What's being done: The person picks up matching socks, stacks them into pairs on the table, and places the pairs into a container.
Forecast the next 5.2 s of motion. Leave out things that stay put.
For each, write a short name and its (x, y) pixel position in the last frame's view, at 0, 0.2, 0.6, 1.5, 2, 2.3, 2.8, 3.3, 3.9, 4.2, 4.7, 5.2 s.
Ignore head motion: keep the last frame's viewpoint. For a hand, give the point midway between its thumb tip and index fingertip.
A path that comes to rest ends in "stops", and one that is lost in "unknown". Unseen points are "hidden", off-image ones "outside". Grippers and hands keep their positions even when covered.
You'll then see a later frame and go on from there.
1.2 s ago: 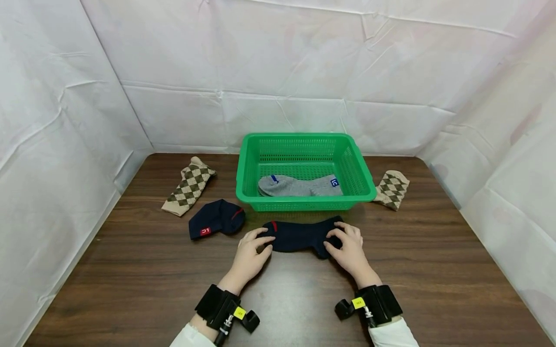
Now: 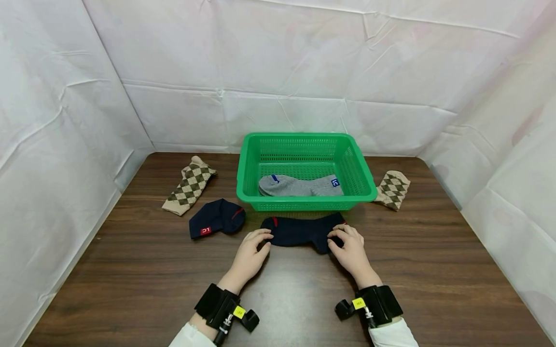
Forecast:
navy sock with red marks: (218, 217) (218, 217) (218, 217) (219, 214) (219, 216) (219, 216) (220, 229) (235, 251) (270, 270) (284, 272) stops
left hand: (270, 241) (270, 240) (270, 240) (229, 222) (238, 230) (239, 232) (239, 241) (251, 260) (281, 279) (293, 281) (271, 249) (273, 256)
right hand: (327, 241) (327, 240) (337, 233) (337, 236) (337, 236) (336, 236) (336, 236) (336, 236) (335, 237) (334, 237) (334, 236) (310, 262)

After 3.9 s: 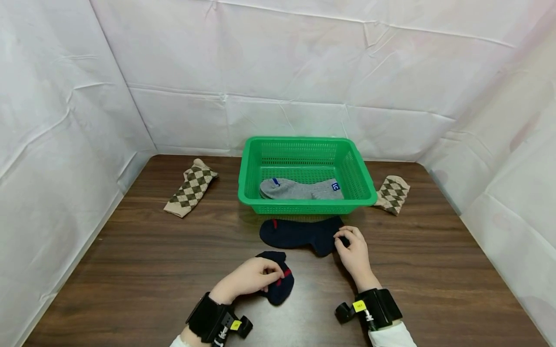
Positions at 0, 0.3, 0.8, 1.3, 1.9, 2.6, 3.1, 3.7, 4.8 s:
navy sock with red marks: (271, 272) (285, 274) (289, 275) (289, 275) (287, 276) (289, 274) (288, 273) (290, 261) (296, 252)
left hand: (282, 281) (294, 283) (272, 251) (274, 259) (280, 270) (276, 277) (278, 272) (277, 253) (279, 259)
right hand: (335, 240) (334, 240) (334, 238) (311, 264) (303, 278) (304, 273) (303, 270) (307, 261) (318, 251)

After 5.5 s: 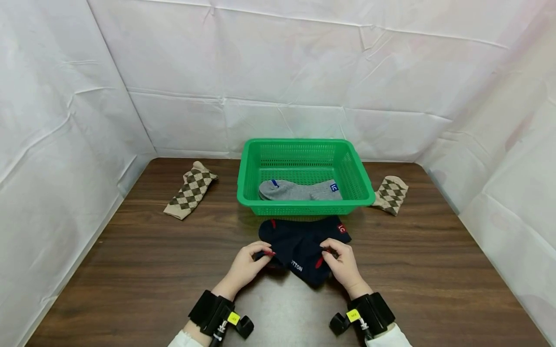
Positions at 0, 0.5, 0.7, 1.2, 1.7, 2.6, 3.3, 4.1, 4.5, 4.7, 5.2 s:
navy sock with red marks: (297, 255) (299, 271) (299, 274) (299, 271) (302, 272) (303, 273) (299, 277) (294, 273) (291, 275) (291, 275) (288, 270)
left hand: (272, 257) (265, 252) (268, 249) (262, 246) (262, 249) (266, 250) (277, 261) (282, 260) stops
right hand: (322, 253) (326, 251) (325, 253) (326, 260) (330, 259) (332, 264) (318, 271) (305, 267) (299, 269) stops

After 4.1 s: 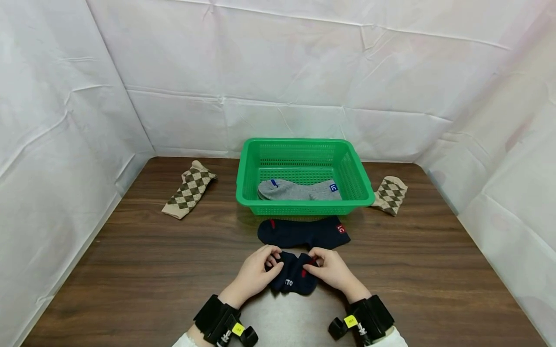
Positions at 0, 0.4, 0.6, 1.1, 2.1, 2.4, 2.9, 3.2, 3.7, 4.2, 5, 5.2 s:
navy sock with red marks: (293, 274) (290, 275) (290, 275) (287, 271) (286, 270) (290, 268) (299, 268) (303, 270) (305, 278) (306, 273) stops
left hand: (281, 261) (283, 260) (287, 263) (283, 263) (275, 264) (267, 261) (272, 245) (279, 250) (282, 264) (269, 246) (265, 254) (266, 254)
right hand: (305, 268) (298, 270) (296, 270) (294, 269) (296, 270) (303, 258) (313, 256) (320, 257) (317, 263) (327, 261) (336, 257) (337, 258)

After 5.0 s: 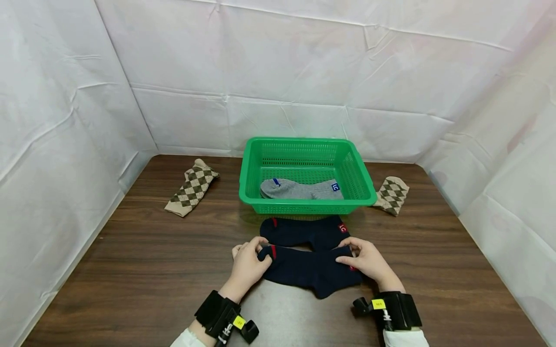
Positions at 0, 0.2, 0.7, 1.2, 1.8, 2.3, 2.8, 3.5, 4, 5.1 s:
navy sock with red marks: (310, 270) (310, 270) (313, 271) (312, 271) (313, 271) (312, 270) (317, 260) (309, 237) (309, 234) (306, 232)
left hand: (267, 252) (268, 252) (270, 256) (265, 252) (267, 261) (267, 267) (274, 257) (265, 238) stops
right hand: (337, 256) (338, 257) (339, 256) (350, 250) (343, 263) (351, 270) (351, 252) (350, 227) stops

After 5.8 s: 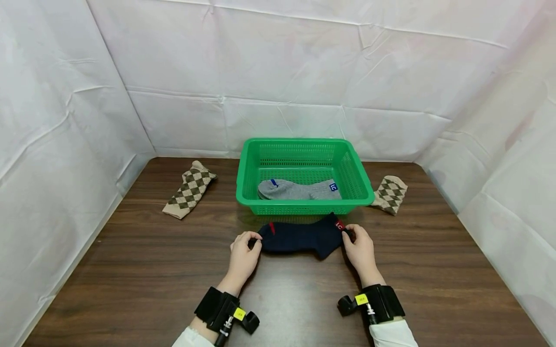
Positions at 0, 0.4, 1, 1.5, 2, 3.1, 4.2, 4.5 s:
navy sock with red marks: (303, 237) (303, 237) (302, 236) (307, 237) (306, 238) (309, 250) (303, 246) (304, 248)
left hand: (260, 241) (261, 246) (259, 239) (255, 235) (260, 238) (268, 242) (256, 227) (255, 230)

